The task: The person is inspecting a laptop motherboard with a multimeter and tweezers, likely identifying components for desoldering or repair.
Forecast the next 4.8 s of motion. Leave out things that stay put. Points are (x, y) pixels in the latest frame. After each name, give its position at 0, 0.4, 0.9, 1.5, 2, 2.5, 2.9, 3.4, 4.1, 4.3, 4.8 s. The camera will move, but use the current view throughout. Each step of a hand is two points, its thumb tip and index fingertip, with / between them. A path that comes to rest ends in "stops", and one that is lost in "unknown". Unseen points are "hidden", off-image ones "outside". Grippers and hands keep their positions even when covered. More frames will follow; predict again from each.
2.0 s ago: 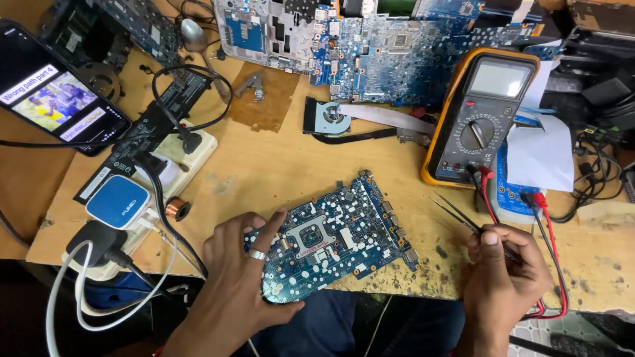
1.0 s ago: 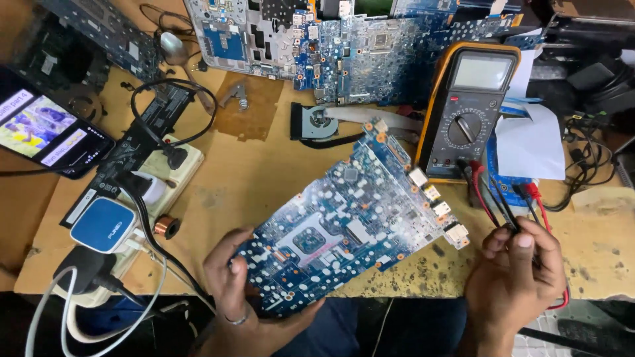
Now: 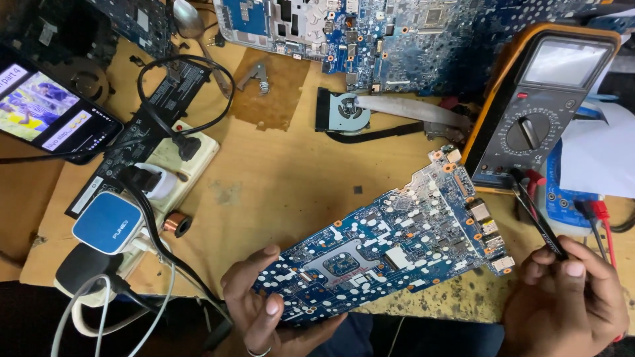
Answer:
left hand: (344, 301)/(274, 304) (345, 299)/(278, 303) (346, 298)/(280, 306) (347, 299)/(281, 305) (346, 299)/(283, 305) (346, 299)/(283, 306) (346, 299)/(283, 306) (347, 299)/(285, 306) (347, 298)/(284, 303) (346, 296)/(284, 303) (348, 301)/(294, 294)

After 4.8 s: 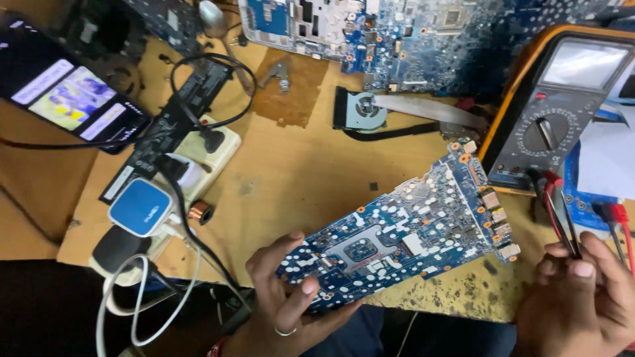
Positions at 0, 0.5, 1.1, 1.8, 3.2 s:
black tweezers: (566, 228) (536, 264) (466, 271) (468, 274) (456, 275)
right hand: (585, 262)/(591, 240) (545, 285)/(556, 272) (482, 285)/(487, 278) (489, 292)/(492, 279) (471, 290)/(470, 280)

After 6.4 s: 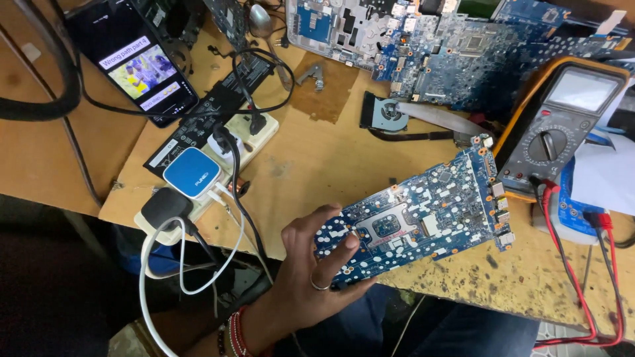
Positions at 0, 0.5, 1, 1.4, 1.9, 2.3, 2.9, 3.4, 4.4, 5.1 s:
blue laptop motherboard: (412, 219) (409, 218) (403, 211) (391, 202) (380, 199) (367, 189) (365, 189) (371, 192) (374, 194) (329, 186)
black tweezers: hidden (508, 317) (420, 289) (412, 281) (445, 280) (391, 276) (444, 278) (428, 267) (484, 309) (488, 305)
left hand: (375, 275)/(352, 242) (374, 272)/(349, 240) (370, 273)/(342, 236) (362, 267)/(329, 232) (362, 264)/(319, 229) (358, 260)/(302, 229) (357, 262)/(301, 232) (362, 266)/(306, 231) (364, 268)/(310, 232) (238, 219)/(243, 206)

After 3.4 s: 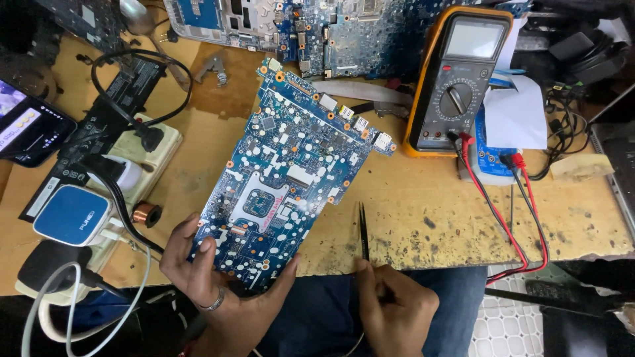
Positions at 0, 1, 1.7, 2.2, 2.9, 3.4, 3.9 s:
blue laptop motherboard: (281, 178) (286, 178) (268, 176) (292, 178) (289, 178) (253, 182) (232, 178)
black tweezers: (364, 236) (424, 261) (428, 255) (574, 326) (452, 246) outside (600, 289)
left hand: (293, 255)/(210, 239) (298, 256)/(216, 239) (176, 235)/(178, 220) (306, 248)/(223, 235) (303, 251)/(221, 236) (171, 236)/(170, 229) (139, 227)/(145, 234)
right hand: (361, 261)/(378, 307) (419, 287)/(427, 335) (429, 283)/(439, 327) (545, 338)/outside (449, 273)/(449, 307) (606, 326)/(577, 334) (577, 304)/(564, 318)

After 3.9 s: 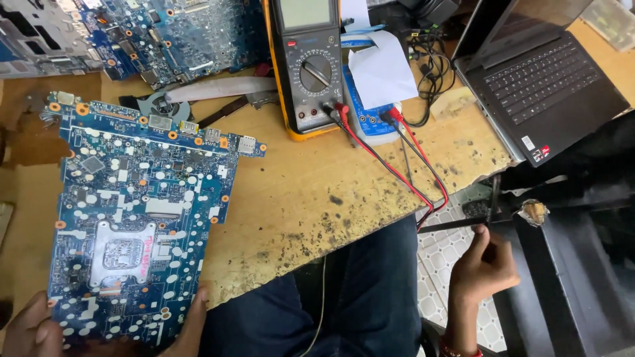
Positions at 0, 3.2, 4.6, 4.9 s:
blue laptop motherboard: (139, 216) (211, 262) (229, 251) (231, 251)
black tweezers: (493, 203) hidden hidden (411, 166)
left hand: (34, 314)/(46, 318) outside/(113, 342) (121, 347)/(133, 342) (201, 328)/(199, 309)

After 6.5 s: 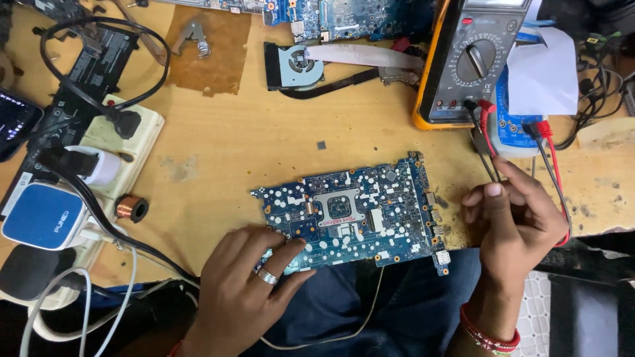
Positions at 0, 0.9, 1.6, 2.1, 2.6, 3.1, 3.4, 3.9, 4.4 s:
blue laptop motherboard: (352, 217) (352, 216) (353, 217) (364, 226) (400, 259) (355, 249) (351, 243) (346, 240) (354, 230)
black tweezers: (490, 167) (497, 172) (502, 176) (506, 169) (501, 159) (503, 160) (503, 161) (500, 161) (497, 161)
left hand: (314, 267)/(301, 245) (314, 265)/(302, 248) (315, 266)/(302, 249) (313, 279)/(308, 273) (278, 312)/(260, 305) (277, 265)/(285, 257) (275, 262)/(285, 253) (280, 257)/(283, 248) (288, 231)/(287, 215)
right hand: (493, 180)/(499, 158) (493, 180)/(496, 163) (499, 181)/(500, 161) (507, 184)/(508, 165) (512, 184)/(511, 162) (510, 181)/(509, 163) (509, 181)/(509, 164) (506, 181)/(505, 165) (507, 181)/(503, 167)

